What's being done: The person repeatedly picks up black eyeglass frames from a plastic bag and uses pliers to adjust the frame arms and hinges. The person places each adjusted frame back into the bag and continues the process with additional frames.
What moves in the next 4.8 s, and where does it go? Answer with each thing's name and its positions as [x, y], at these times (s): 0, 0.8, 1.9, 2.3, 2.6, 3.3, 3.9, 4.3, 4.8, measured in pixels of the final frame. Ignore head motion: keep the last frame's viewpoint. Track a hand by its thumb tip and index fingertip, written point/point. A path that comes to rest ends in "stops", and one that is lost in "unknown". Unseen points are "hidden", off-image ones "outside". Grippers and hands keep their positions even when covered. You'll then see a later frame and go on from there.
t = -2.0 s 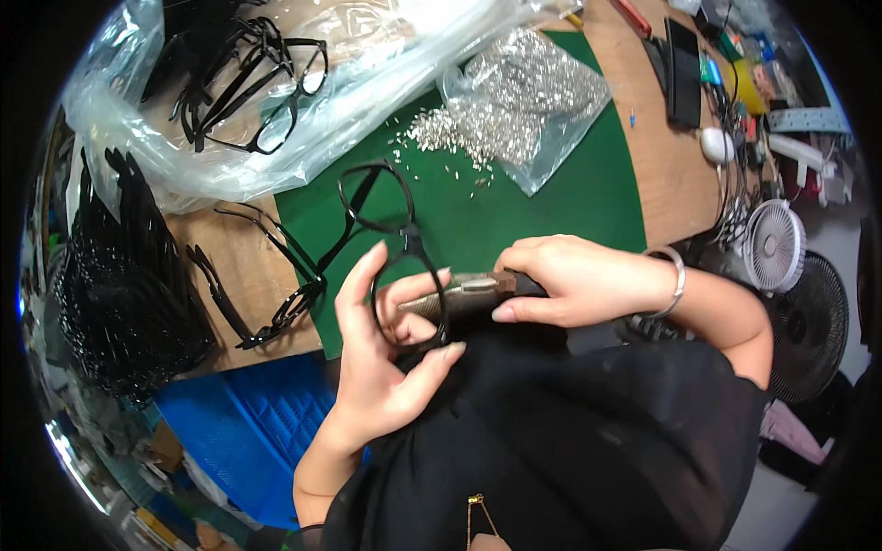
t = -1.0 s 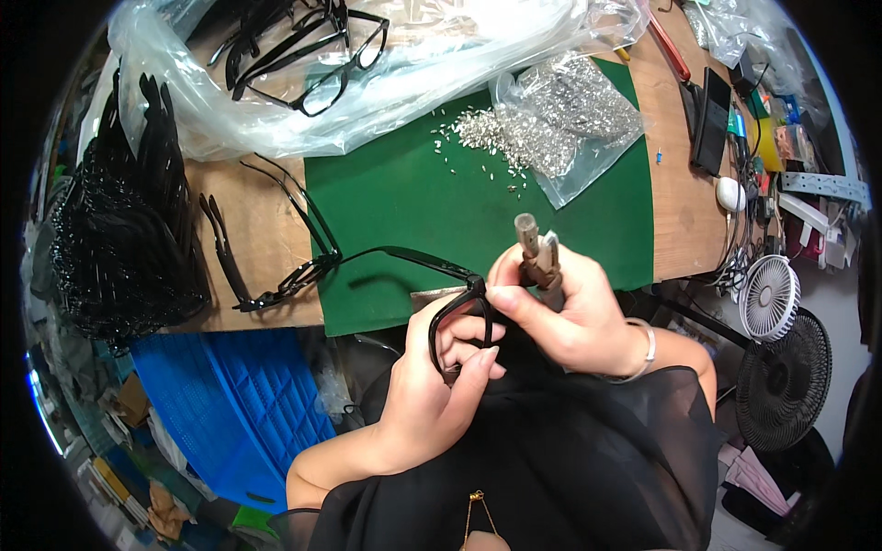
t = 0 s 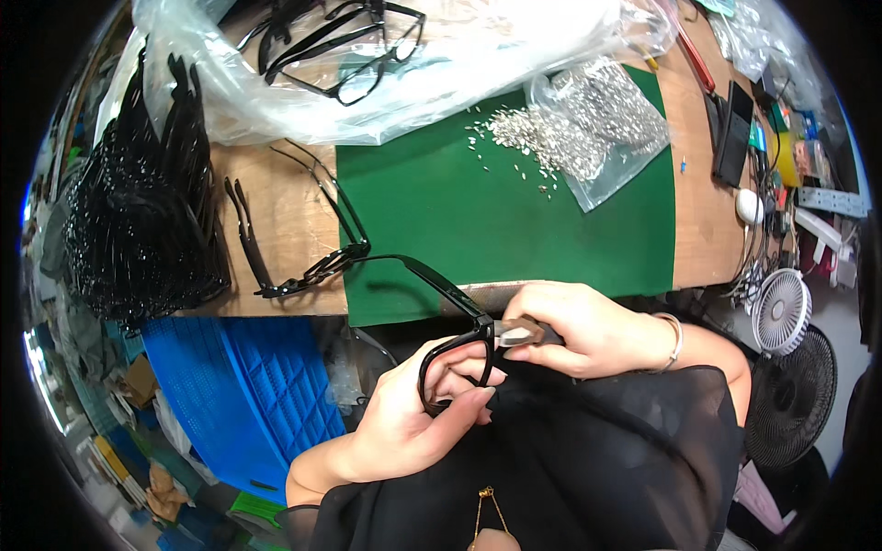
metal pliers: [526, 332] [520, 290] [539, 223] [554, 225] [552, 199] [592, 272] [568, 246] [544, 318] [518, 316]
black eyeglass frame: [462, 355] [417, 301] hidden hidden hidden hidden hidden hidden hidden
black eyeglass frame: [382, 58] [382, 58] [369, 172] [299, 310] [434, 229] [490, 203] [492, 194] [474, 210] [473, 212]
left hand: [478, 398]/[482, 337] [423, 336]/[424, 299] [312, 135]/[382, 27] [238, 241]/[236, 214] [433, 335]/[384, 269] [531, 310]/[459, 218] [533, 304]/[464, 208] [507, 334]/[437, 217] [506, 327]/[439, 210]
right hand: [516, 357]/[515, 330] [512, 322]/[518, 290] [555, 254]/[556, 220] [571, 248]/[568, 213] [559, 215]/[563, 204] [542, 300]/[553, 291] [532, 296]/[526, 284] [535, 354]/[533, 330] [526, 346]/[540, 322]

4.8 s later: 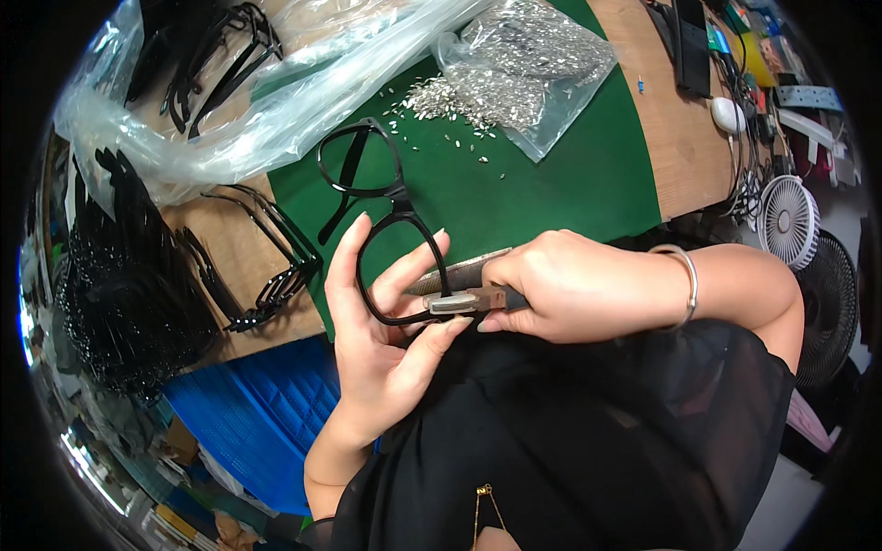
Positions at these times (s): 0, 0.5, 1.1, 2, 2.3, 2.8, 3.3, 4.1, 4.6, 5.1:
metal pliers: [482, 299] [493, 167] [499, 153] [483, 235] [487, 323] [481, 333] [482, 277] [505, 250] [480, 218] [498, 143]
black eyeglass frame: [400, 204] [429, 300] [439, 332] [442, 331] [428, 365] [439, 369] [323, 283] hidden hidden hidden
black eyeglass frame: hidden hidden hidden hidden hidden hidden hidden [262, 42] [256, 125] [238, 344]
left hand: [464, 317]/[359, 216] [460, 364]/[392, 283] [460, 372]/[444, 332] [481, 372]/[447, 297] [455, 404]/[439, 345] [447, 385]/[446, 356] [327, 303]/[325, 280] [323, 29]/[295, 23] [270, 127]/[254, 125] [162, 313]/[153, 283]
right hand: [496, 331]/[512, 299] [515, 183]/[517, 169] [508, 175]/[522, 166] [452, 302]/[457, 281] [486, 351]/[482, 321] [483, 328]/[475, 305] [481, 293]/[481, 271] [499, 275]/[500, 247] [497, 234]/[494, 212] [505, 166]/[509, 151]

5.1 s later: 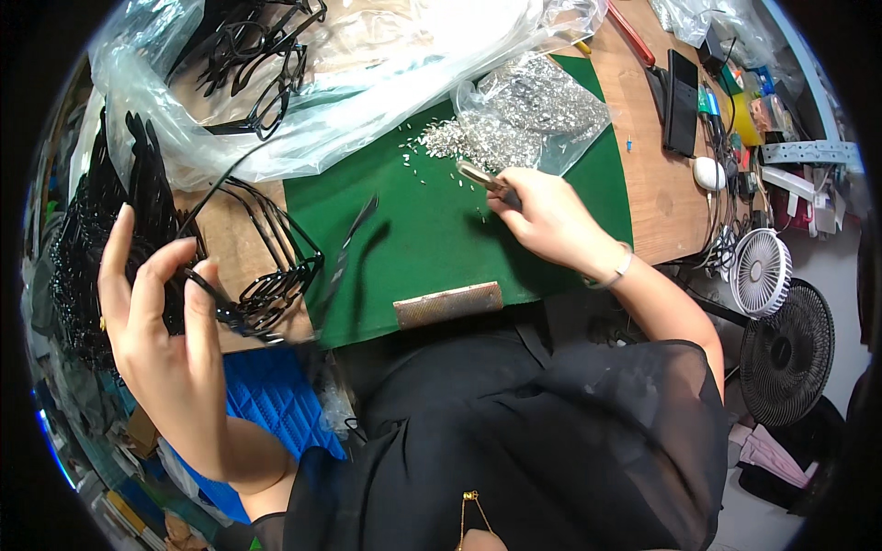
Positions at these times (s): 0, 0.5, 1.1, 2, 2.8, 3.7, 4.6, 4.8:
metal pliers: [496, 186] [503, 200] [485, 201] [517, 259] [482, 332] [462, 232] [467, 193] [490, 238]
black eyeglass frame: [248, 324] [367, 205] [358, 244] [414, 218] [400, 226] [396, 280] [440, 315] [431, 318]
left hand: [180, 280]/[179, 250] [402, 317]/[330, 246] [425, 363]/[305, 257] [477, 314]/[388, 230] [447, 345]/[361, 236] [444, 396]/[358, 279] [456, 350]/[451, 314] [458, 348]/[435, 296]
right hand: [499, 206]/[504, 194] [511, 224]/[518, 212] [492, 219]/[500, 208] [478, 295]/[485, 285] [479, 363]/[486, 337] [477, 247]/[475, 198] [484, 211]/[490, 198] [464, 265]/[472, 253]

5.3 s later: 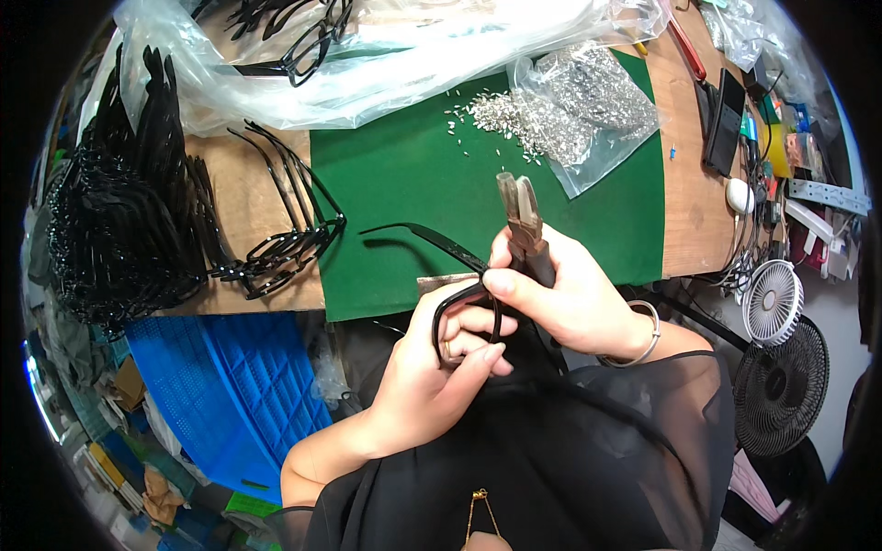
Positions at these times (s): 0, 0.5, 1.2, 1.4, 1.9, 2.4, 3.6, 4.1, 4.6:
metal pliers: [525, 231] [501, 338] [503, 271] [512, 269] [507, 238] [532, 228] [500, 215] [501, 174] [540, 219]
black eyeglass frame: [469, 311] [449, 366] [396, 273] [333, 255] hidden hidden hidden hidden hidden
stack of black eyeglass frames: [281, 253] [281, 253] [281, 253] [270, 249] [228, 329] [159, 271] hidden hidden hidden
black eyeglass frame: hidden hidden hidden hidden hidden hidden [248, 316] [367, 222] [416, 199]
left hand: [491, 351]/[476, 281] [465, 401]/[468, 350] [407, 302]/[405, 264] [333, 275]/[314, 229] [209, 360]/[205, 323] [154, 298]/[134, 251] [194, 266]/[196, 239] [402, 305]/[341, 237] [484, 312]/[386, 199]
right hand: [488, 279]/[495, 269] [509, 349]/[509, 325] [502, 293]/[509, 272] [504, 286]/[512, 266] [497, 267]/[502, 246] [513, 256]/[521, 239] [524, 225]/[523, 184] [511, 193]/[521, 184] [508, 250]/[518, 241]

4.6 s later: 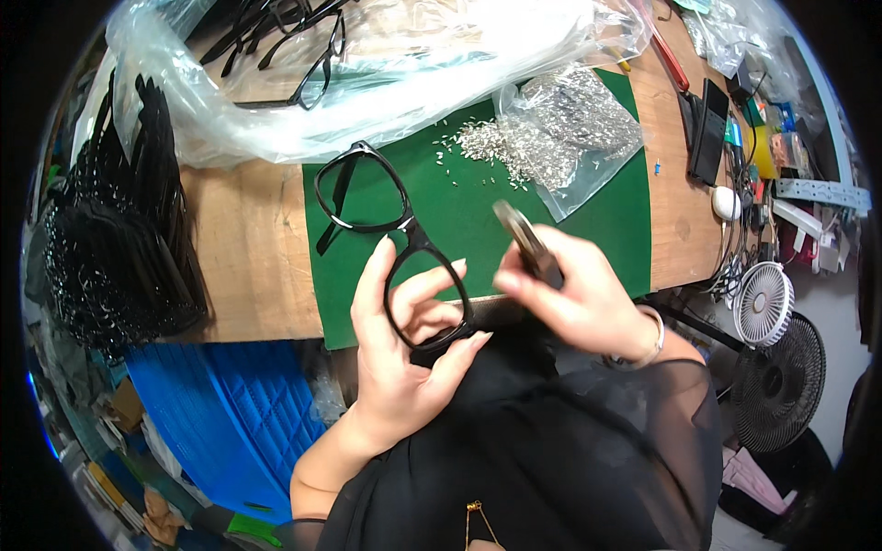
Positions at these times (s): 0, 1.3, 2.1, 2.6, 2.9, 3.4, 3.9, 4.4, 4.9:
metal pliers: [531, 248] [507, 309] [497, 252] [491, 158] [483, 159] [514, 243] [506, 250] [479, 359] [482, 325]
black eyeglass frame: [412, 234] [384, 242] [408, 218] [384, 293] [425, 323] [456, 316] [432, 328] [438, 390] [414, 361]
left hand: [478, 339]/[383, 236] [461, 360]/[378, 247] [453, 323]/[380, 219] [432, 369]/[358, 276] [435, 338]/[428, 313] [480, 340]/[456, 288] [471, 361]/[450, 301] [453, 412]/[453, 372] [411, 372]/[419, 343]
right hand: [500, 279]/[510, 269] [500, 360]/[501, 333] [493, 289]/[507, 267] [497, 180]/[508, 171] [489, 178]/[504, 171] [485, 266]/[495, 261] [469, 297]/[477, 285] [484, 363]/[481, 345] [483, 344]/[490, 312]

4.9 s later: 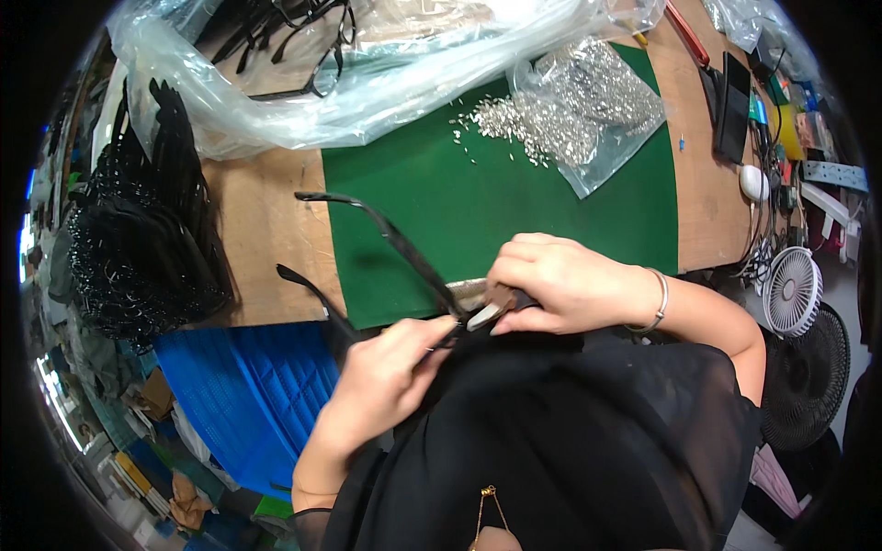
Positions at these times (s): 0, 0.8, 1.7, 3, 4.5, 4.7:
metal pliers: [502, 303] [524, 281] [524, 179] [564, 250] [527, 321] [510, 316]
black eyeglass frame: [427, 337] [311, 288] stops
black eyeglass frame: [336, 50] [341, 15] [372, 207] [457, 198] [443, 211] [444, 211]
left hand: [431, 351]/[437, 321] [380, 44]/[371, 27] [323, 314]/[315, 278] [515, 300]/[430, 208] [493, 336]/[400, 214] [487, 330]/[404, 213]
right hand: [503, 323]/[510, 291] [521, 295]/[527, 274] [525, 206]/[526, 180] [518, 288]/[526, 276] [524, 352]/[528, 327] [520, 348]/[528, 322]

